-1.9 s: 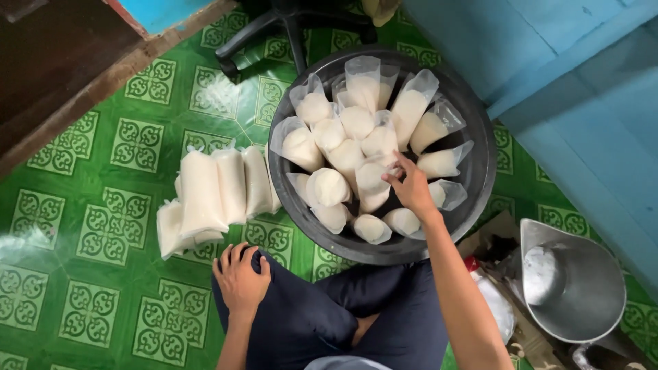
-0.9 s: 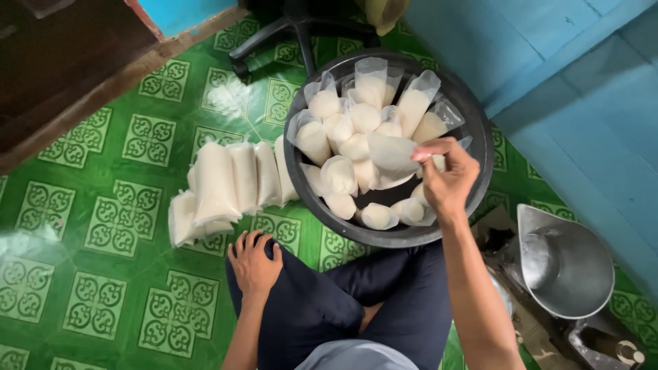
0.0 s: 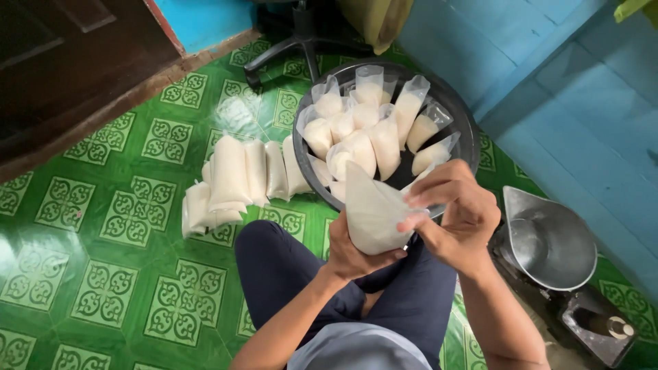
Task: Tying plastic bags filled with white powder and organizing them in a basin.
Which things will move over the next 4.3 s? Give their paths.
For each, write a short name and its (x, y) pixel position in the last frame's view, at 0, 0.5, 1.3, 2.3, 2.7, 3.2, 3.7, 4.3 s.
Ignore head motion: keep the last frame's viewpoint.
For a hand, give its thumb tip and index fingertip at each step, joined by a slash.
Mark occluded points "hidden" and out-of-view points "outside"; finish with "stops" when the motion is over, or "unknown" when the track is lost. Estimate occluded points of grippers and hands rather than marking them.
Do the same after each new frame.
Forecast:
clear plastic bag of white powder: (376, 216) (402, 204) (435, 201) (405, 199) (392, 204) (397, 205) (385, 217) (377, 233)
left hand: (414, 255)/(379, 209) (422, 253)/(390, 196) (429, 242)/(390, 193) (445, 235)/(400, 180) (429, 236)/(386, 187) (422, 235)/(387, 189) (405, 225)/(377, 213) (382, 240)/(378, 205)
right hand: (395, 226)/(412, 199) (411, 257)/(392, 208) (414, 248)/(403, 221) (410, 223)/(404, 224) (437, 229)/(402, 186) (430, 208)/(408, 196) (421, 240)/(428, 174) (404, 231)/(408, 225)

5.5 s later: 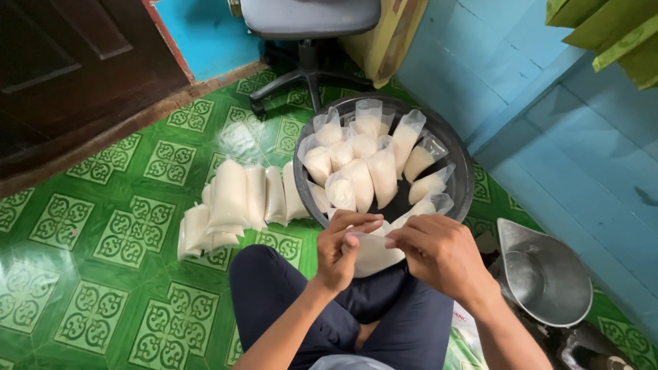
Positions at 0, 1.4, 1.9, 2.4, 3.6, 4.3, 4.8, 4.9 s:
clear plastic bag of white powder: (372, 252) (381, 279) (396, 308) (407, 316) (378, 308) (370, 293) (391, 234) (404, 238)
left hand: (353, 243)/(381, 216) (406, 294)/(394, 274) (398, 327)/(397, 289) (408, 340)/(403, 301) (379, 323)/(379, 292) (395, 309)/(379, 275) (401, 261)/(375, 230) (413, 264)/(389, 219)
right hand: (395, 229)/(394, 243) (365, 244)/(397, 245) (387, 258)/(420, 270) (403, 262)/(439, 277) (392, 266)/(427, 280) (374, 277)/(404, 260) (428, 249)/(397, 198) (416, 231)/(394, 190)

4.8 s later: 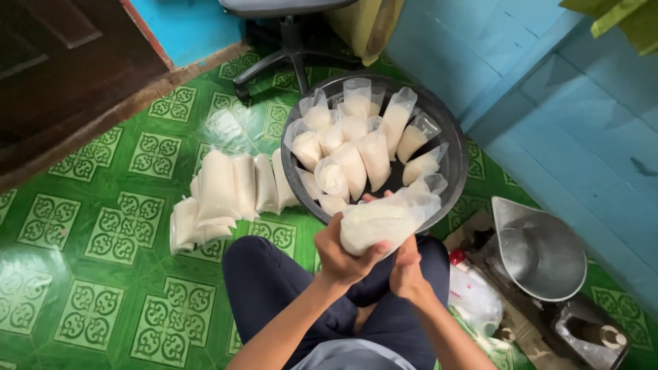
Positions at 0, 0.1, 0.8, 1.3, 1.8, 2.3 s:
clear plastic bag of white powder: (382, 223) (397, 226) (399, 211) (401, 212) (391, 217) (391, 216)
left hand: (393, 250)/(367, 218) (406, 253)/(381, 206) (414, 231)/(402, 196) (407, 214)/(403, 200) (394, 217)/(399, 203) (387, 212)/(387, 203)
right hand: (420, 238)/(389, 184) (407, 219)/(385, 176) (411, 201)/(407, 191) (423, 220)/(404, 191) (403, 210)/(405, 205) (398, 226)/(397, 191)

